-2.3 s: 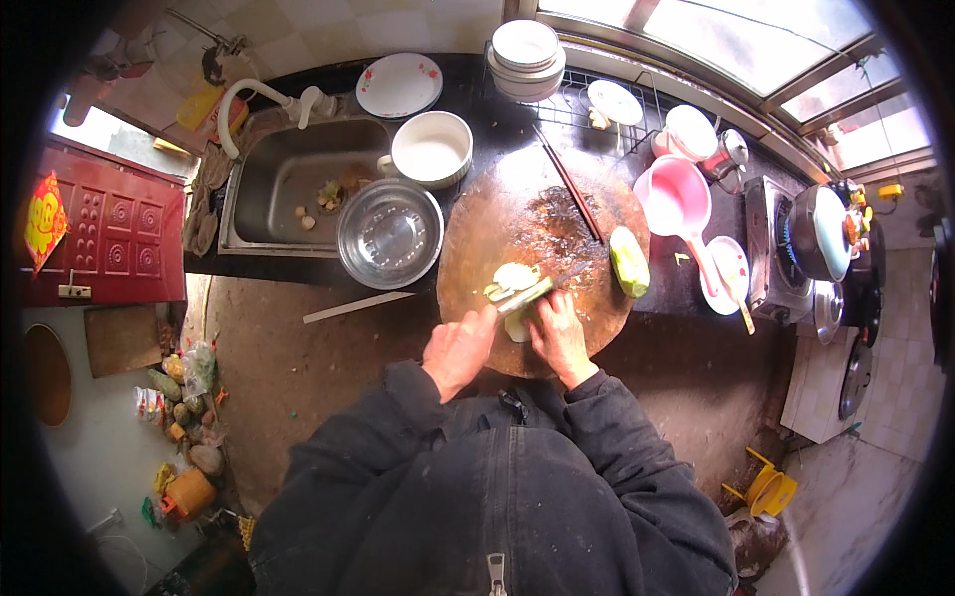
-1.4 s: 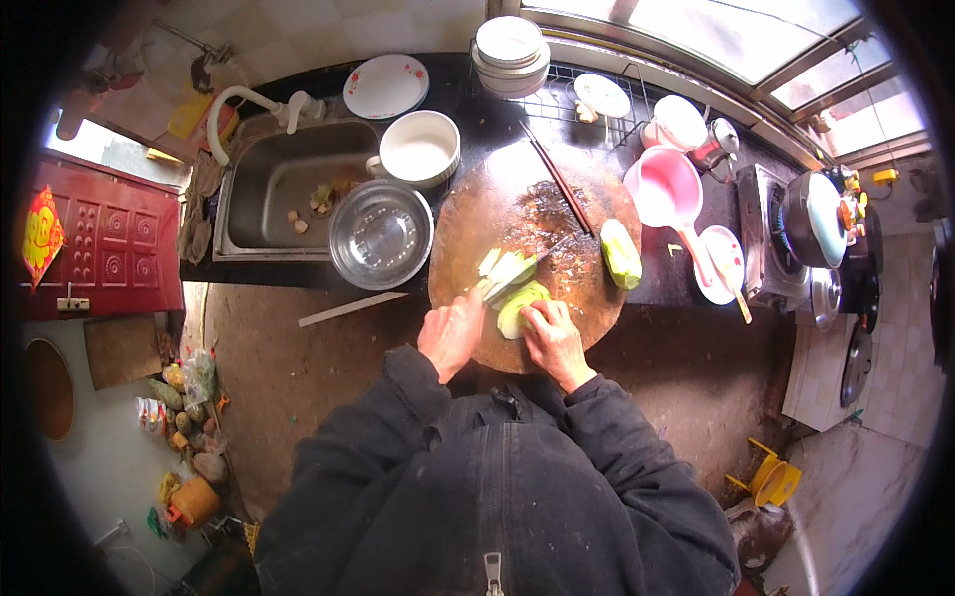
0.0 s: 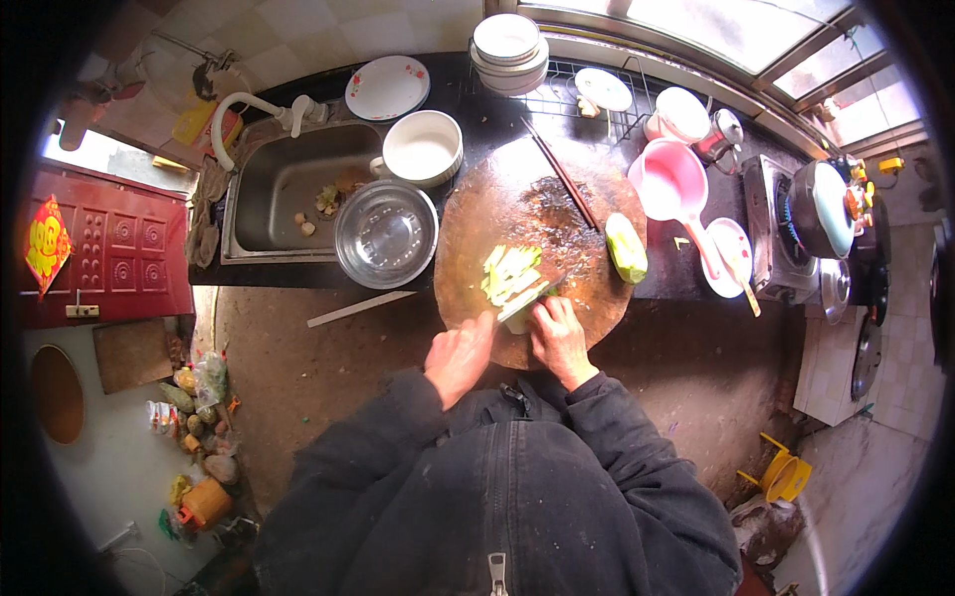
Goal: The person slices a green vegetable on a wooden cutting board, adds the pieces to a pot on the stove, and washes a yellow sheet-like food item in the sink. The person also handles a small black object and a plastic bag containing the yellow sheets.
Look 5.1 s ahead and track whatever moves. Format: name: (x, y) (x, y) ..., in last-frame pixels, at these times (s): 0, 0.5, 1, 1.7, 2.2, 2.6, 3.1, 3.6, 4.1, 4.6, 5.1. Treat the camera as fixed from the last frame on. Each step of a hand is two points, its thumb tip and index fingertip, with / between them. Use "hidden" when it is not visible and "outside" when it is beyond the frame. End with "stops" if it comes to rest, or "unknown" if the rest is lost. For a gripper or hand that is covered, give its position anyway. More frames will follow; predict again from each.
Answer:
cleaver with black handle: (527, 301) (525, 295) (529, 294) (533, 306) (544, 300) (549, 302) (551, 314) (553, 323) (534, 301) (520, 328) (479, 214)
left hand: (486, 331)/(482, 327) (488, 329)/(478, 323) (498, 325)/(489, 319) (499, 331)/(490, 325) (508, 331)/(499, 322) (508, 333)/(498, 323) (507, 340)/(499, 331) (504, 348)/(495, 339) (481, 327)/(475, 314) (476, 335)/(477, 328) (452, 266)/(439, 258)
right hand: (539, 329)/(536, 313) (536, 328)/(534, 308) (537, 330)/(535, 312) (535, 330)/(537, 317) (536, 332)/(537, 320) (538, 336)/(538, 325) (536, 343)/(539, 336) (540, 350)/(544, 345) (579, 338)/(581, 331) (533, 300)/(513, 280) (600, 344)/(602, 341)

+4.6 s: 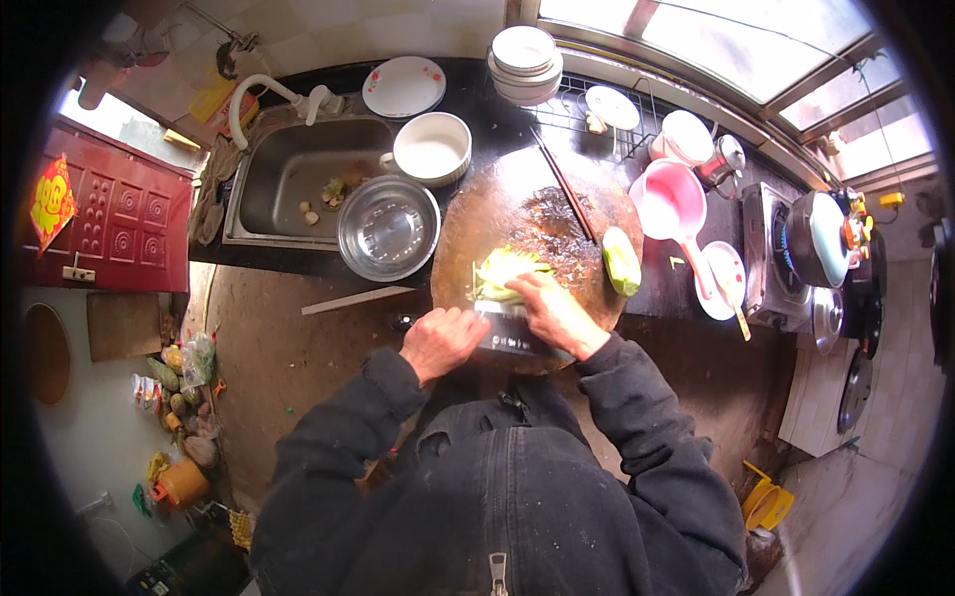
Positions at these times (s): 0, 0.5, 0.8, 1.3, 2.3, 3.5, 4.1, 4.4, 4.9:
cleaver with black handle: (512, 331) (481, 217) (490, 210) hidden hidden hidden hidden hidden hidden
left hand: (468, 334)/(470, 327) (450, 265)/(438, 256) (445, 250)/(443, 243) (581, 483)/(581, 476) (684, 503)/(686, 501) (710, 548)/(711, 547) (671, 579)/(672, 578) outside outside
right hand: (526, 304)/(509, 283) (589, 354)/(592, 351) (542, 413)/(557, 402) (486, 529)/(494, 529) (585, 531)/(588, 528) (644, 572)/(642, 568) (625, 586)/(622, 580) outside outside

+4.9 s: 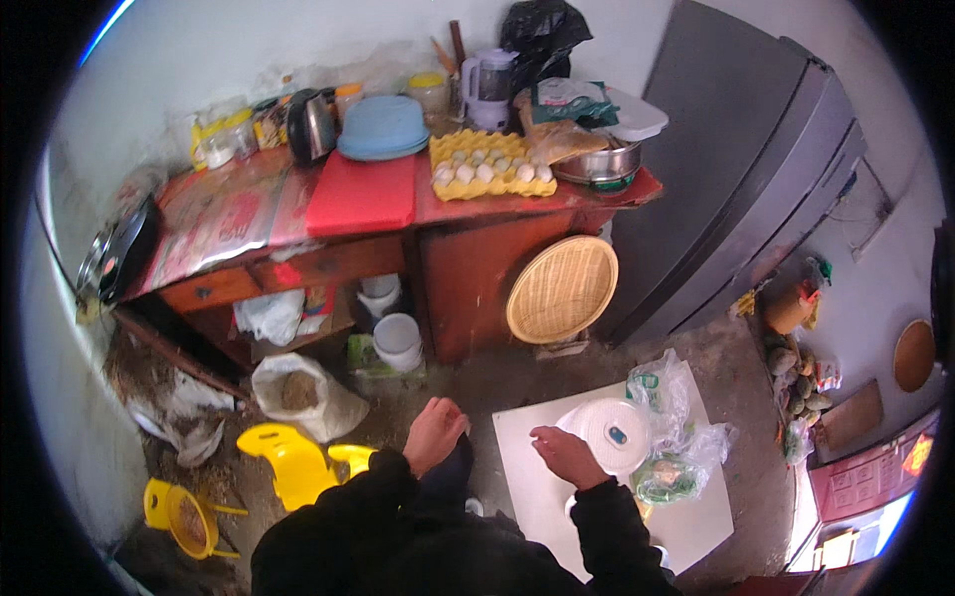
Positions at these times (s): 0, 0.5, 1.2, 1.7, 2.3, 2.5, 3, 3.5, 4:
clear plastic bag: (560, 137) (560, 137) (553, 121) (529, 109) (463, 55) (494, 92) (563, 226) (632, 363) (572, 347)
dark green food packet: (573, 101) (573, 101) (590, 88) (582, 101) (553, 105) stops
large yellow tofu skin sheet: (561, 142) (561, 142) (554, 124) (540, 129) (461, 55) (490, 89) (568, 231) (619, 365) (573, 347)
left hand: (463, 418)/(455, 417) (518, 194)/(516, 188) (525, 128)/(534, 117) (502, 86)/(504, 86) (424, 70)/(430, 59) (443, 86)/(456, 78) (508, 181)/(506, 182) (517, 389)/(518, 382) (577, 306)/(583, 271)
right hand: (537, 443)/(534, 435) (585, 205)/(593, 183) (622, 96)/(631, 104) (610, 121)/(619, 115) (569, 143)/(585, 122) (537, 140)/(566, 117) (595, 272)/(598, 261) (609, 395)/(617, 383) (585, 383)/(590, 367)

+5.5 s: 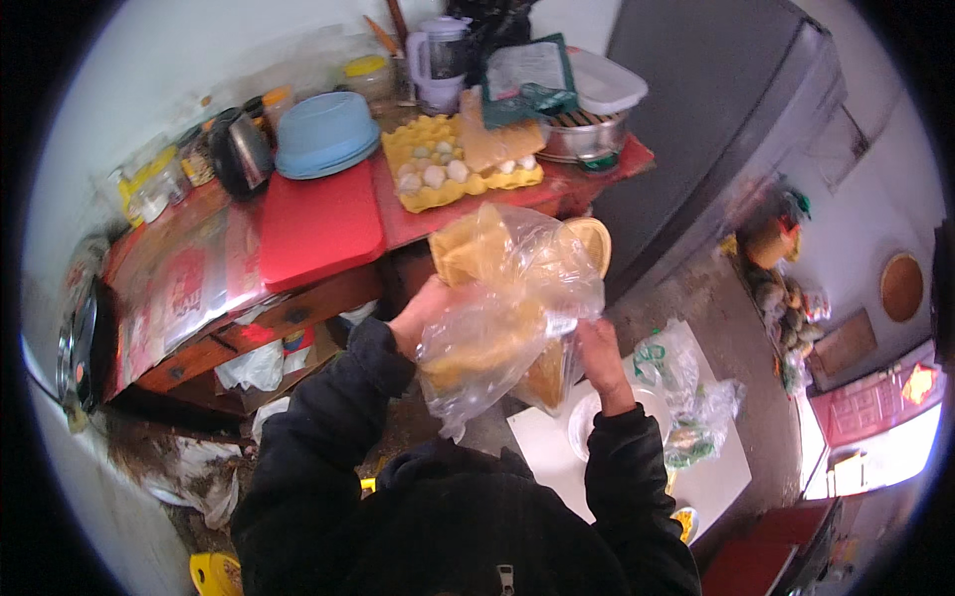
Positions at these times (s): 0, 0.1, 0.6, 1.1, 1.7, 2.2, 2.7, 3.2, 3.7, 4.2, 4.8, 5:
clear plastic bag: (504, 320) (488, 302) (401, 235) (420, 99) (406, 137) (406, 137) (406, 137) hidden hidden hidden hidden hidden
large yellow tofu skin sheet: (485, 291) (441, 273) (251, 239) (222, 239) (198, 219) (552, 286) (629, 521) (660, 595) outside outside outside (786, 554)
narrow yellow tofu skin strip: hidden hidden hidden hidden (267, 329) (460, 395) (493, 485) (529, 588) outside outside outside outside
left hand: (485, 289)/(494, 269) (425, 255)/(436, 240) (216, 271)/(225, 257) (176, 306)/(177, 293) (159, 266)/(165, 242) (507, 309)/(530, 299) (622, 526)/(634, 515) (669, 592)/(667, 586) outside outside outside (785, 557)/(782, 556)
right hand: (571, 320)/(560, 318) (577, 300)/(561, 300) (493, 195)/(480, 195) (504, 78)/(500, 66) (495, 132)/(509, 121) (593, 307)/(603, 277) (626, 518)/(634, 512) outside outside outside outside outside

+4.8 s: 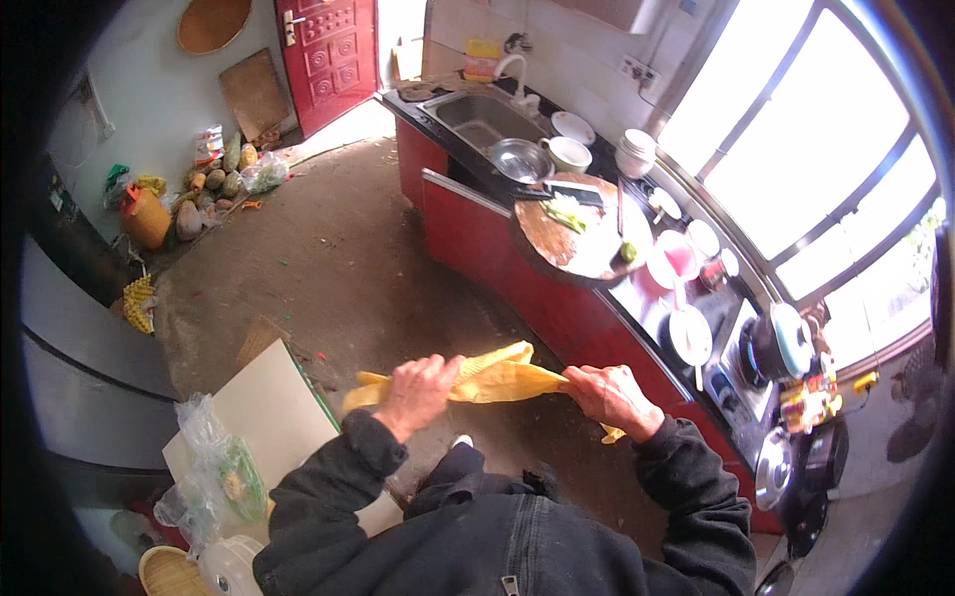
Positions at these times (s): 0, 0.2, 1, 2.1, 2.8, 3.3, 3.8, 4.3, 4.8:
stainless steel bowl: (518, 159) (518, 159) (518, 159) (518, 159) (518, 159) (521, 183) (490, 133) (484, 133) (499, 141)
large yellow tofu skin sheet: (485, 380) (347, 302) (450, 133) (512, 155) (529, 179) (518, 180) (488, 139) (482, 136) (494, 126)
narrow yellow tofu skin strip: (609, 429) (615, 350) (511, 157) (511, 157) (511, 157) (511, 157) (511, 157) (511, 157) hidden
left hand: (444, 377)/(457, 359) (347, 308)/(352, 305) (452, 124)/(455, 130) (497, 102)/(497, 117) (507, 147)/(506, 157) (499, 176)/(500, 184) (464, 145)/(464, 152) (464, 133)/(462, 141) (477, 142)/(482, 151)
right hand: (574, 388)/(576, 384) (601, 277)/(594, 274) (464, 132)/(476, 133) (530, 163)/(534, 166) (548, 178)/(558, 197) (503, 180)/(527, 179) (514, 132)/(519, 131) (529, 124)/(529, 123) (480, 133)/(494, 123)

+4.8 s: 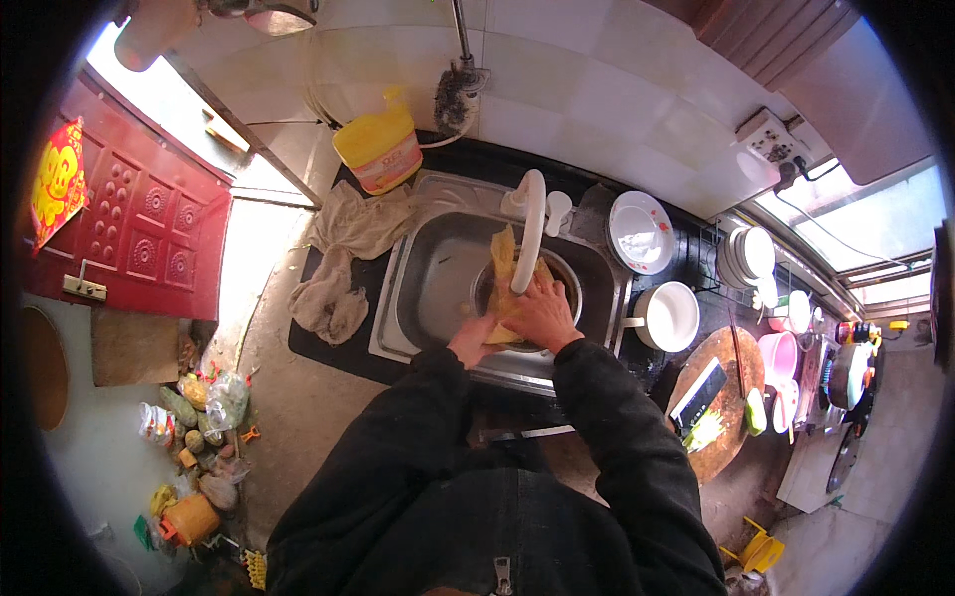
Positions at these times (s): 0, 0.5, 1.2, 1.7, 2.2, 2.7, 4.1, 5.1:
large yellow tofu skin sheet: (512, 291) (511, 314) (523, 313) (507, 287) (507, 291) (513, 310) (526, 306) (520, 296)
left hand: (491, 313)/(504, 317) (485, 320)/(495, 325) (487, 316)/(493, 323) (473, 301)/(479, 303) (480, 307)/(486, 305) (474, 311)/(474, 310) (518, 315)/(532, 284) (527, 334)/(531, 296)
right hand: (505, 325)/(505, 280) (514, 341)/(493, 282) (529, 330)/(518, 290) (504, 332)/(487, 310) (503, 324)/(499, 292) (541, 304)/(545, 283) (549, 322)/(539, 327) (548, 314)/(533, 324)

